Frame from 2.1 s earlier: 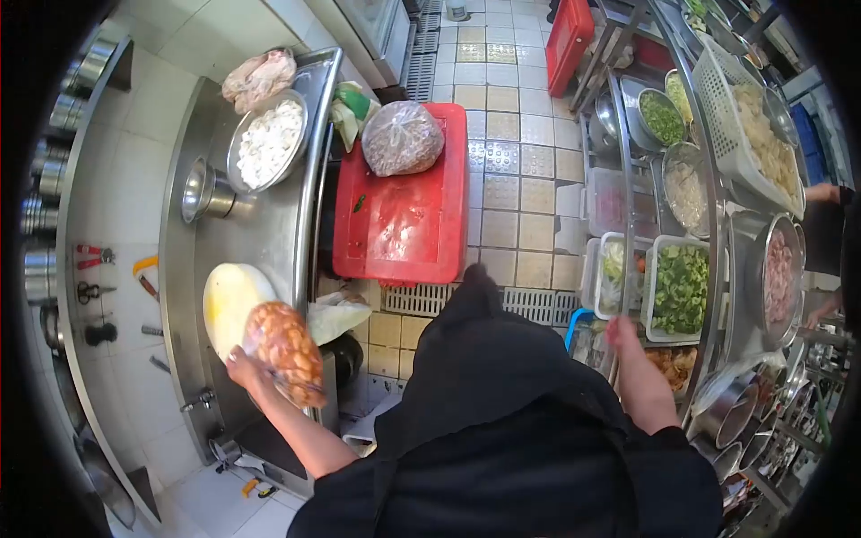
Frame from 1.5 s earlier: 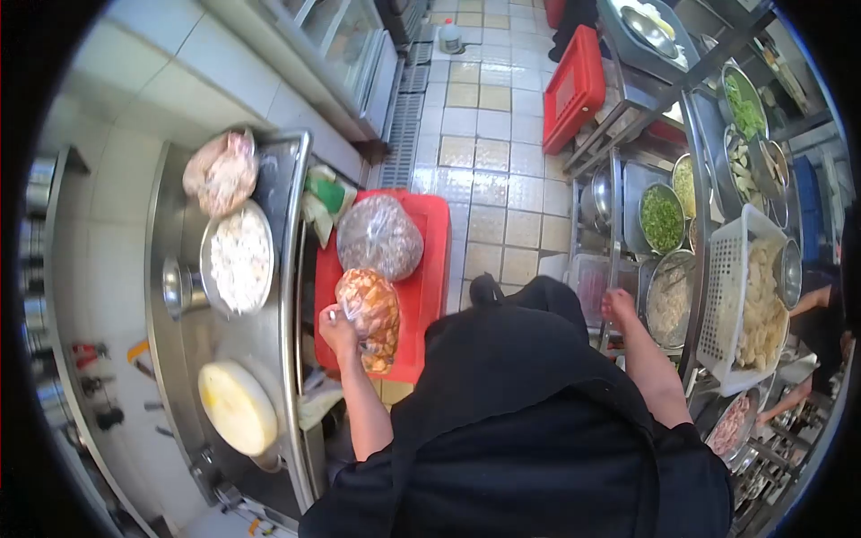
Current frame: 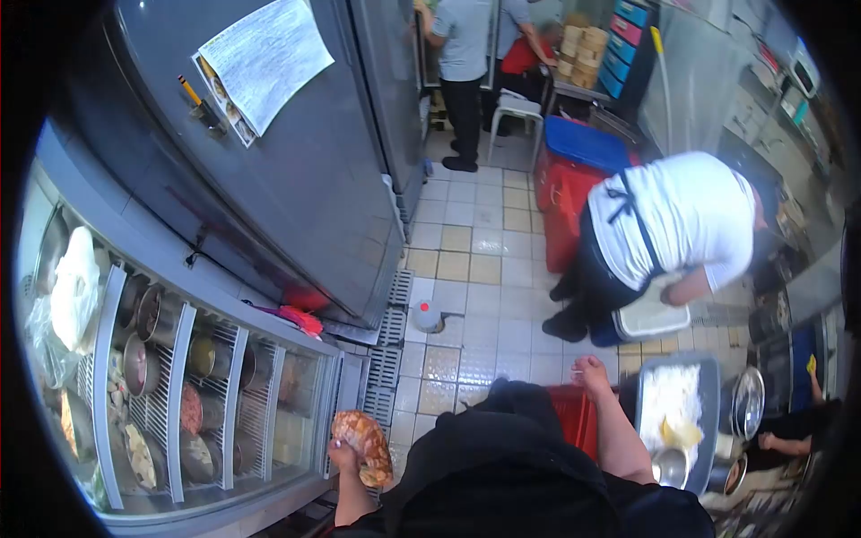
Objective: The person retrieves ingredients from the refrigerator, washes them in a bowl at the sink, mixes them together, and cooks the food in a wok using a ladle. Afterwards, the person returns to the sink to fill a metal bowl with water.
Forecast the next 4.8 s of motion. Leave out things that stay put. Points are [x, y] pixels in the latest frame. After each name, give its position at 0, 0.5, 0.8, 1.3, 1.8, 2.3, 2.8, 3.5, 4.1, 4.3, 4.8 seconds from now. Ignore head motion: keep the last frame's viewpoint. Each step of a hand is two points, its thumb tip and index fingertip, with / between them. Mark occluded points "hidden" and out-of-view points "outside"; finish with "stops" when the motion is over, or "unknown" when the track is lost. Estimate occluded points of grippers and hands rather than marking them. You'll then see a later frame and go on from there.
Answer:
clear bag of orange marinated meat: [363, 445] [400, 394] [405, 348] [413, 276] [428, 227] [475, 168] [479, 192] [423, 253] [312, 227] stops
grey freezer door: [256, 168] [256, 168] [256, 168] [269, 162] [260, 191] [265, 172] [330, 271] [339, 273] stops
left hand: [342, 438]/[343, 439] [387, 384]/[389, 386] [410, 353]/[412, 354] [404, 262]/[405, 266] [424, 207]/[424, 213] [453, 167]/[456, 170] [456, 201]/[450, 207] [413, 238]/[410, 241] [362, 212]/[345, 230] [397, 285]/[399, 306] [325, 423]/[320, 442]
right hand: [580, 359]/[578, 361] [518, 141]/[516, 142] [446, 103]/[441, 105] [345, 45]/[338, 26] [330, 48]/[309, 33] [390, 40]/[345, 17] [425, 137]/[385, 112] [416, 233]/[435, 252] [317, 206]/[320, 220] [331, 202]/[335, 215] [351, 193]/[357, 203]

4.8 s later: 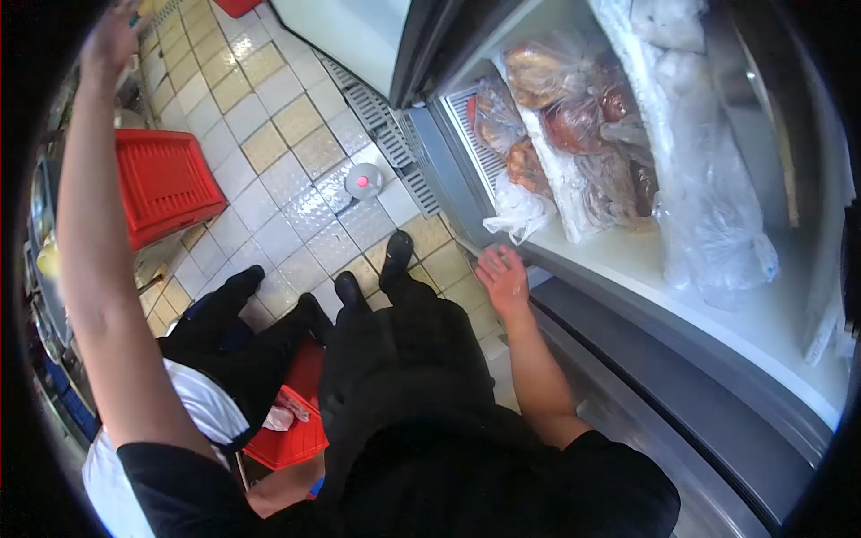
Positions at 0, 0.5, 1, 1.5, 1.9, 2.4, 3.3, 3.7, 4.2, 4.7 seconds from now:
right hand: [517, 253]/[503, 248] [474, 240]/[469, 245] [171, 140]/[180, 126] [192, 72]/[209, 61] [212, 58]/[229, 60] [188, 74]/[202, 91] outside [144, 6]/[154, 14] outside outside

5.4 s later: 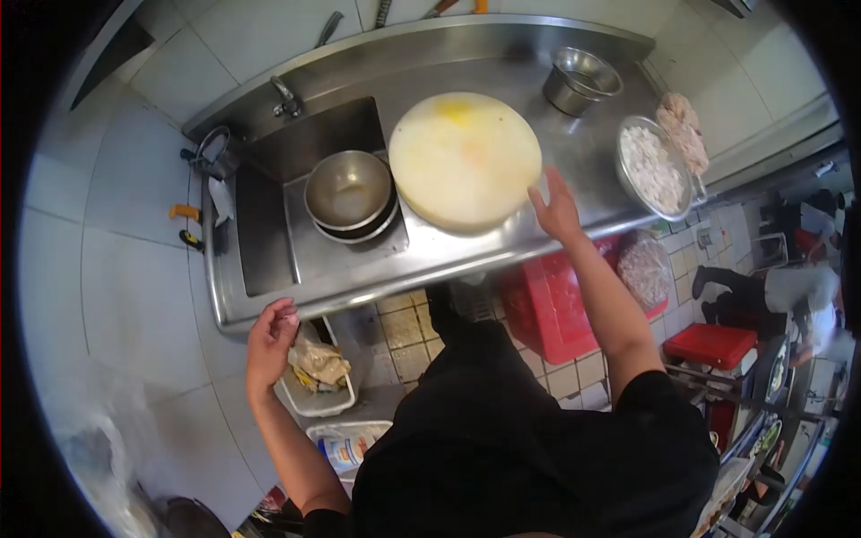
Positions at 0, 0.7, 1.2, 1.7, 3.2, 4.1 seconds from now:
left hand: [293, 319]/[289, 303] [279, 126]/[280, 125] [277, 115]/[283, 114] [278, 110]/[285, 122] [342, 117]/[349, 122] [324, 217]/[324, 226]
right hand: [533, 191]/[550, 169] [425, 144]/[441, 123] [335, 174]/[354, 145] [413, 155]/[427, 136] [389, 154]/[397, 136] [311, 134]/[312, 139]

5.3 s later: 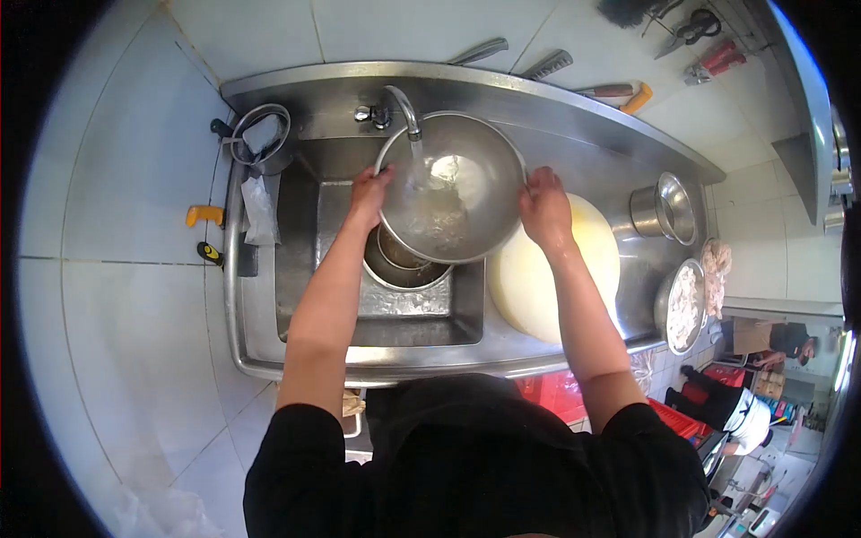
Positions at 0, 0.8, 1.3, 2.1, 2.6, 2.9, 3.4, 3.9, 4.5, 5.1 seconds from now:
plain steel mixing bowl: [449, 186] [370, 217] [435, 226] [576, 213] [592, 263] [502, 244] [562, 225] [547, 204] stops
left hand: [394, 166]/[397, 174] [326, 241]/[329, 243] [419, 243]/[420, 240] [507, 198]/[505, 152] [429, 218]/[429, 205] [484, 251]/[492, 232] [531, 247]/[523, 247] [575, 343]/[565, 347] [598, 411]/[592, 411] [613, 385]/[609, 382]
right hand: [526, 192]/[535, 182] [413, 196]/[413, 166] [472, 231]/[481, 217] [629, 264]/[621, 261] [609, 322]/[597, 319] [588, 323]/[603, 315] [576, 384]/[563, 382] [442, 530]/[440, 526] [511, 514]/[506, 511] [569, 516]/[562, 511]

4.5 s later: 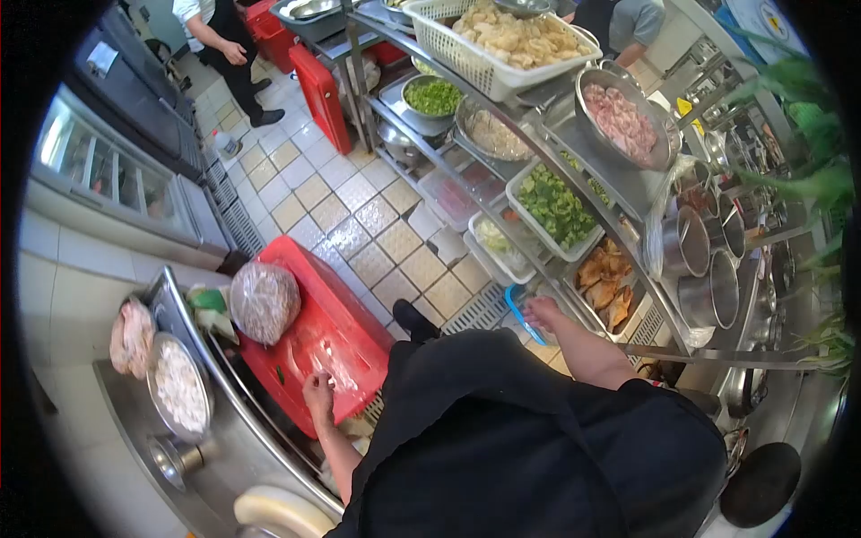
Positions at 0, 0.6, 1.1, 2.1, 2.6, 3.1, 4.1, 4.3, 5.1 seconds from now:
plastic-wrapped bowl of pale meat slices: [495, 132] [495, 132] [477, 133] [326, 282] [337, 500] [444, 531] outside outside outside
metal tongs: hidden hidden hidden [318, 511] [318, 511] [318, 511] outside [221, 519] outside
left hand: [323, 370]/[329, 374] [289, 365]/[292, 374] [319, 380]/[325, 384] [286, 333]/[281, 322] [318, 510]/[308, 503] outside outside outside outside
right hand: [526, 300]/[526, 304] [497, 165]/[496, 173] [498, 170]/[511, 173] [406, 281]/[400, 276] [402, 417]/[399, 416] [424, 490]/[378, 459] [292, 526]/[262, 515] [238, 489]/[204, 487] [238, 520]/[237, 515]

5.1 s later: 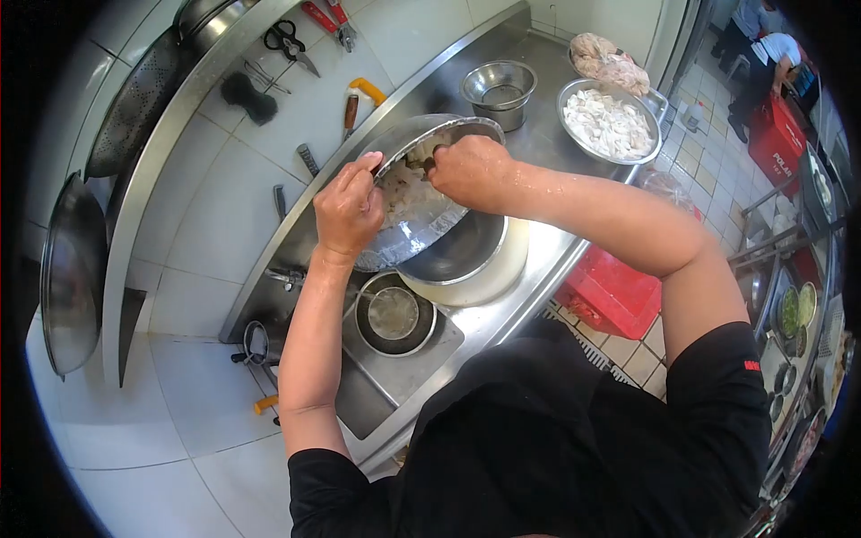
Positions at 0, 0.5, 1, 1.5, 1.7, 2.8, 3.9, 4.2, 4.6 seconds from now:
plastic-wrapped bowl of pale meat slices: [420, 191] [412, 191] [418, 188] [422, 188] [422, 187] [426, 186] [409, 169] stops
metal tongs: [428, 161] [458, 148] [436, 165] [431, 144] [441, 153] [420, 199] [463, 152] [468, 196] [470, 176]
left hand: [367, 186]/[378, 167] [358, 188]/[365, 169] [354, 185]/[365, 159] [350, 193]/[358, 168] [353, 193]/[362, 173] [353, 200]/[356, 196] stops
right hand: [457, 180]/[459, 179] [518, 166]/[501, 141] [468, 181]/[467, 179] [460, 175]/[457, 170] [476, 185]/[471, 178] [454, 218]/[454, 217] [503, 172]/[496, 143] [498, 204]/[495, 186] [491, 188]/[489, 164]

